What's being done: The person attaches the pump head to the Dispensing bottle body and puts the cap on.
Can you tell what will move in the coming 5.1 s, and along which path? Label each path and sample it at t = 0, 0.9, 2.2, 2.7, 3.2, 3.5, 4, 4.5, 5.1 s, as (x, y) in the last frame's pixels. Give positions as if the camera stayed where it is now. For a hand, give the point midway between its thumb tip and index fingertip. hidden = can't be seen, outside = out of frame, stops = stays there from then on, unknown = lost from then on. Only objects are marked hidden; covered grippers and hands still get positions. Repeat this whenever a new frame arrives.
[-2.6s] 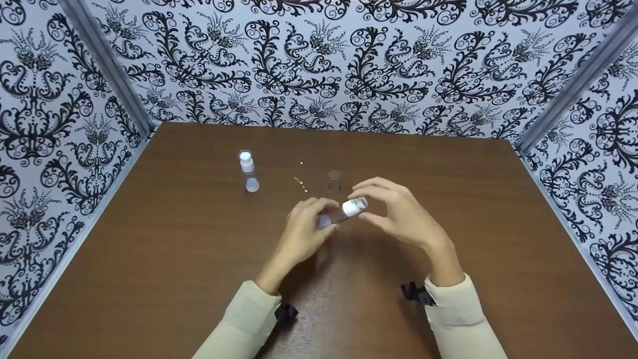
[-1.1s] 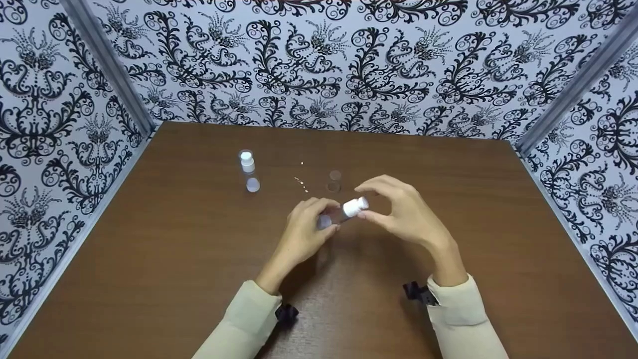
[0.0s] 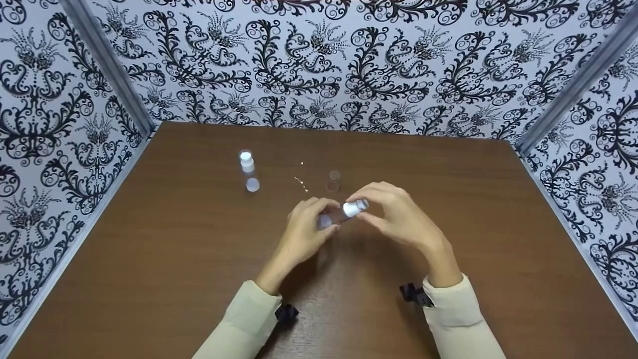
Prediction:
clear dispensing bottle body: (332, 217) (331, 217) (331, 217) (326, 212) (316, 206) (308, 203) (302, 200) stops
white pump head: (354, 207) (354, 208) (353, 206) (350, 203) (337, 195) (330, 191) (323, 188) stops
left hand: (341, 221) (341, 221) (341, 219) (337, 217) (324, 209) (317, 206) (311, 203) stops
right hand: (355, 213) (353, 213) (352, 210) (362, 206) (360, 196) (353, 187) (343, 178) (336, 179) (334, 180)

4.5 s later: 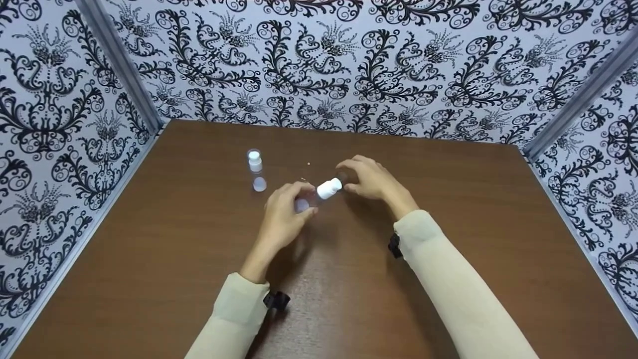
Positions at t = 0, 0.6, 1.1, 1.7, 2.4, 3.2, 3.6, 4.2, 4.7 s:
clear plastic cap: (342, 177) (342, 178) (344, 179) (349, 180) (364, 171) (368, 171) (365, 173) (356, 179) (354, 182)
right hand: (343, 180) (341, 182) (345, 182) (349, 180) (359, 173) (372, 170) (372, 171) (363, 177) (360, 181)

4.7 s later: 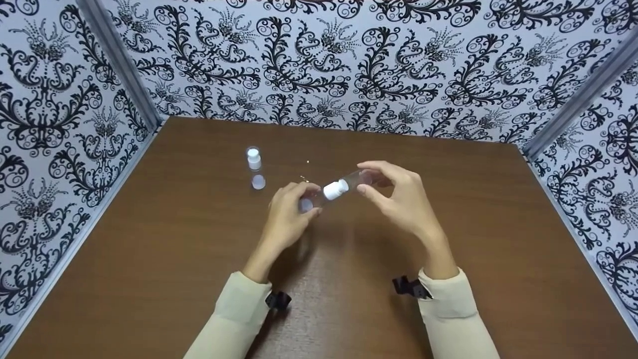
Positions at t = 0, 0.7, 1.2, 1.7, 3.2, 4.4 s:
clear plastic cap: (354, 179) (349, 185) (346, 186) (343, 188) stops
right hand: (360, 179) (353, 184) (348, 187) (345, 189) stops

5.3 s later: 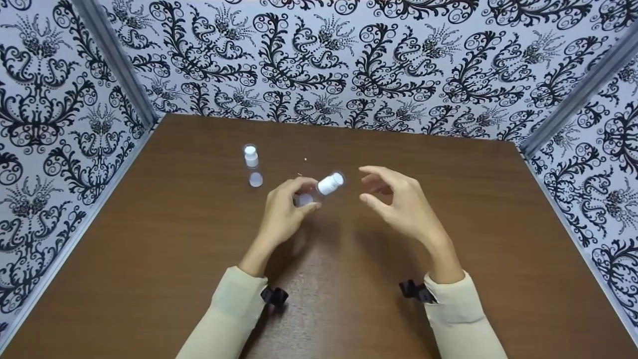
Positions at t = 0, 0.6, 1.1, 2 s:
clear dispensing bottle body: (310, 196) (302, 183) (299, 179) (295, 180)
white pump head: (330, 183) (311, 166) (301, 162) (295, 162)
clear plastic cap: (334, 182) (312, 163) (301, 158) (295, 159)
left hand: (320, 198) (310, 183) (304, 180) (300, 180)
right hand: (362, 186) (387, 188) (397, 193) (400, 199)

